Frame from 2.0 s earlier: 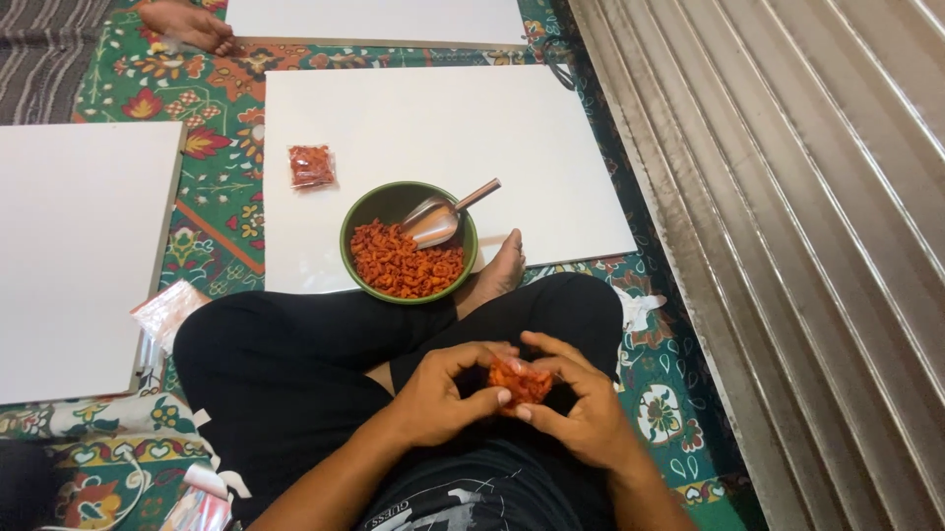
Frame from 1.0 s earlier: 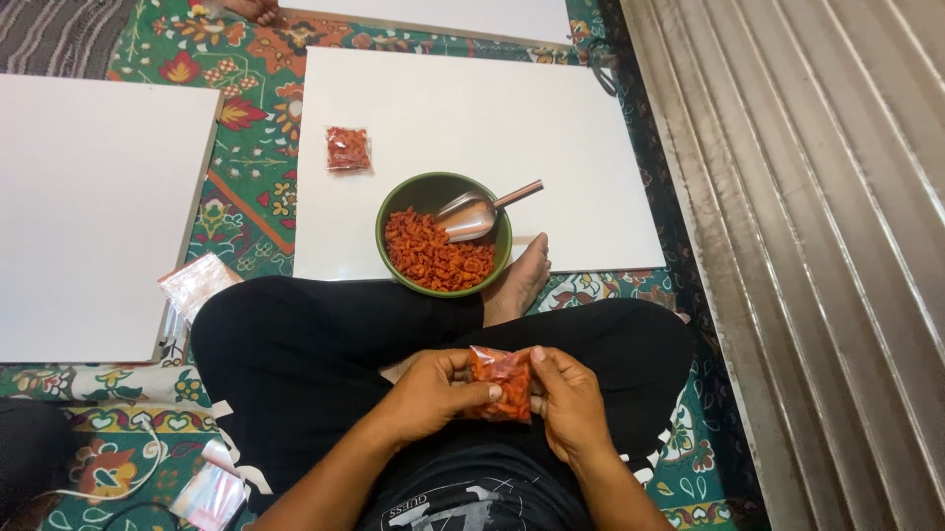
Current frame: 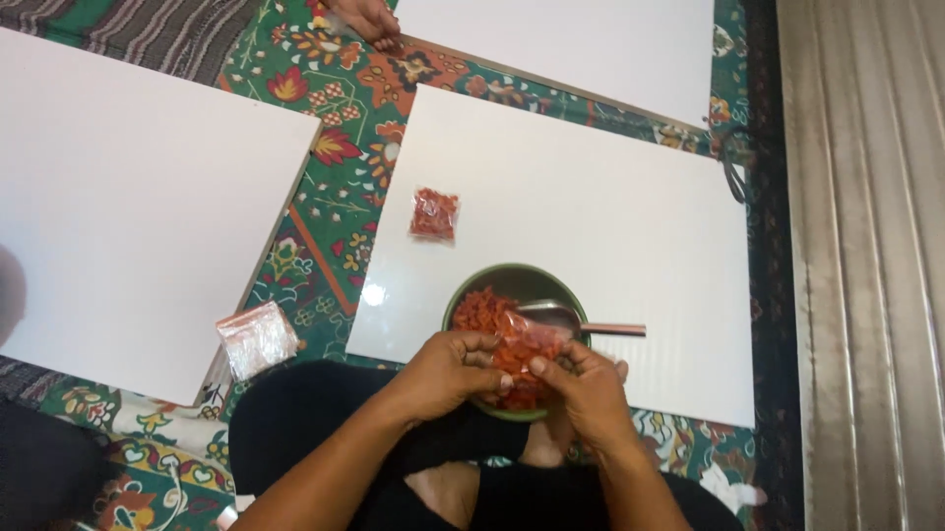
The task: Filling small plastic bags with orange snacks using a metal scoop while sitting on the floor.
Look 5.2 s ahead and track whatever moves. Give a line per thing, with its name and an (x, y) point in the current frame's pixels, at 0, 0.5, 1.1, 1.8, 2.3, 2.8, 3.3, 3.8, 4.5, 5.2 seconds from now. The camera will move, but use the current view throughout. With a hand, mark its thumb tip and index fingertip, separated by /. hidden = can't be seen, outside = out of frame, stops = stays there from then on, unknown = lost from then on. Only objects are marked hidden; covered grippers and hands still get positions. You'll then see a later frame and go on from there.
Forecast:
small clear bag of orange snacks: (524, 354) (490, 211) (463, 216) stops
small clear bag of orange snacks: (434, 214) (434, 214) (434, 214) (424, 206) (416, 187) (554, 380) (567, 432) (582, 466) (584, 460) (575, 445)
left hand: (502, 381)/(506, 351) (411, 250)/(398, 244) (419, 242)/(406, 242) (424, 244)/(411, 245) (412, 244)/(398, 245) (506, 359)/(513, 332) (551, 442)/(550, 405) (565, 477)/(572, 441) (574, 467)/(573, 442) (557, 451)/(537, 384)
right hand: (536, 366)/(533, 355) (491, 210)/(504, 215) (470, 217)/(483, 216) (449, 186)/(449, 180) (443, 187)/(446, 192) (601, 393)/(585, 385) (612, 432)/(597, 421) (635, 465)/(624, 451) (634, 454)/(636, 439) (573, 477)/(591, 443)

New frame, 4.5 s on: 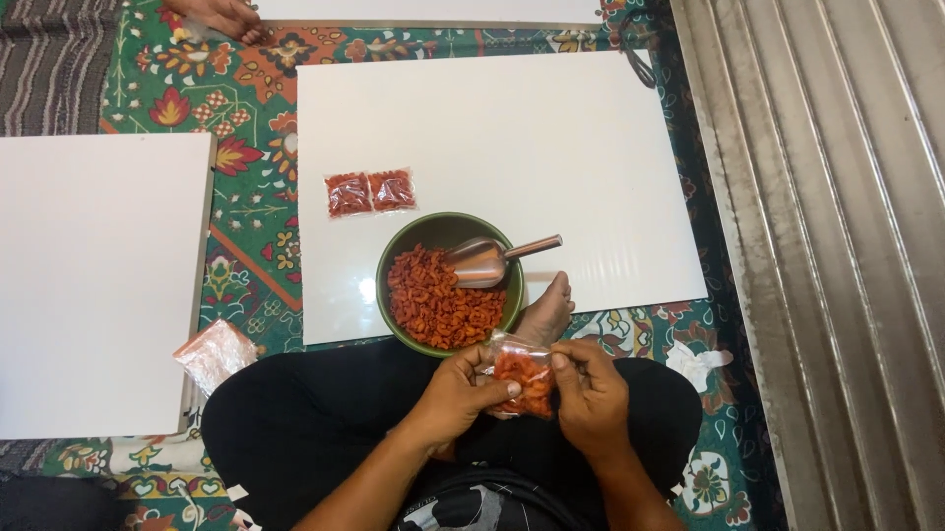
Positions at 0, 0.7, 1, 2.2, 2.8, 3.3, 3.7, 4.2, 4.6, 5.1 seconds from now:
small clear bag of orange snacks: (523, 379) (519, 369) (516, 371) (492, 325) (492, 325) (496, 335) (493, 333) (488, 322) (485, 321) (482, 329)
left hand: (513, 388)/(512, 367) (496, 379)/(472, 327) (498, 374)/(495, 348) (471, 316)/(470, 324) (476, 321)/(472, 333) (474, 326)/(472, 329) (488, 349)/(492, 317) (484, 333)/(450, 297) (478, 324)/(469, 331) (468, 319)/(461, 339)
right hand: (555, 361)/(555, 348) (518, 397)/(531, 363) (513, 403)/(523, 365) (514, 321)/(533, 310) (514, 334)/(503, 320) (496, 351)/(499, 317) (494, 356)/(499, 313) (497, 357)/(501, 321) (493, 352)/(494, 323) (484, 357)/(490, 316)

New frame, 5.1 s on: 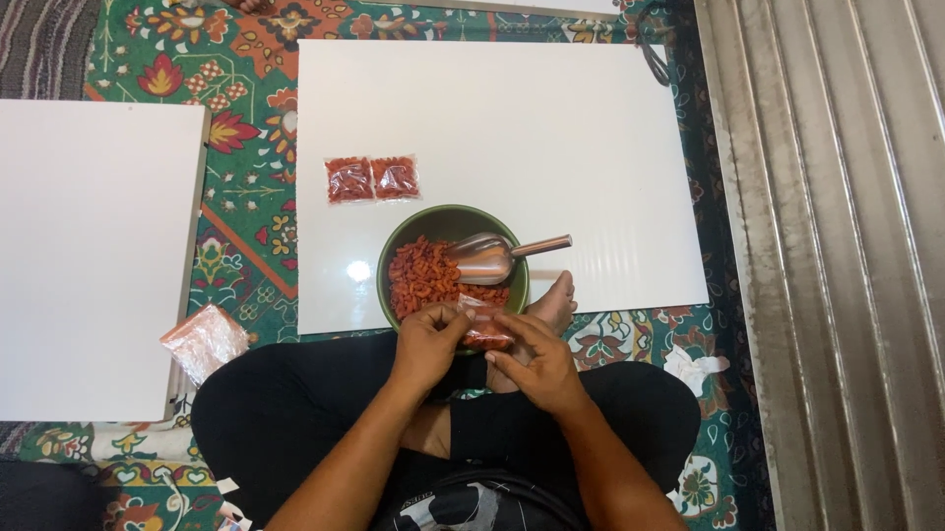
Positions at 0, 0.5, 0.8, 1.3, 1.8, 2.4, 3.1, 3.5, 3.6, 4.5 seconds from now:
small clear bag of orange snacks: (486, 329) (481, 333) (478, 332) (485, 338) (479, 337) (474, 347) (474, 351) (471, 344) (470, 342) (475, 349)
left hand: (472, 317)/(464, 337) (482, 357)/(483, 312) (478, 354)/(473, 323) (479, 346)/(477, 335) (474, 356)/(478, 339) (470, 365)/(480, 345) (476, 368)/(475, 347) (476, 363)/(475, 347) (476, 362)/(473, 347) (467, 353)/(475, 348)
right hand: (488, 358)/(496, 316) (487, 358)/(492, 317) (486, 355)/(493, 323) (484, 359)/(488, 333) (486, 355)/(490, 338) (487, 354)/(481, 339) (481, 338)/(481, 336) (489, 336)/(486, 338) (483, 349)/(487, 346) (507, 341)/(498, 324)

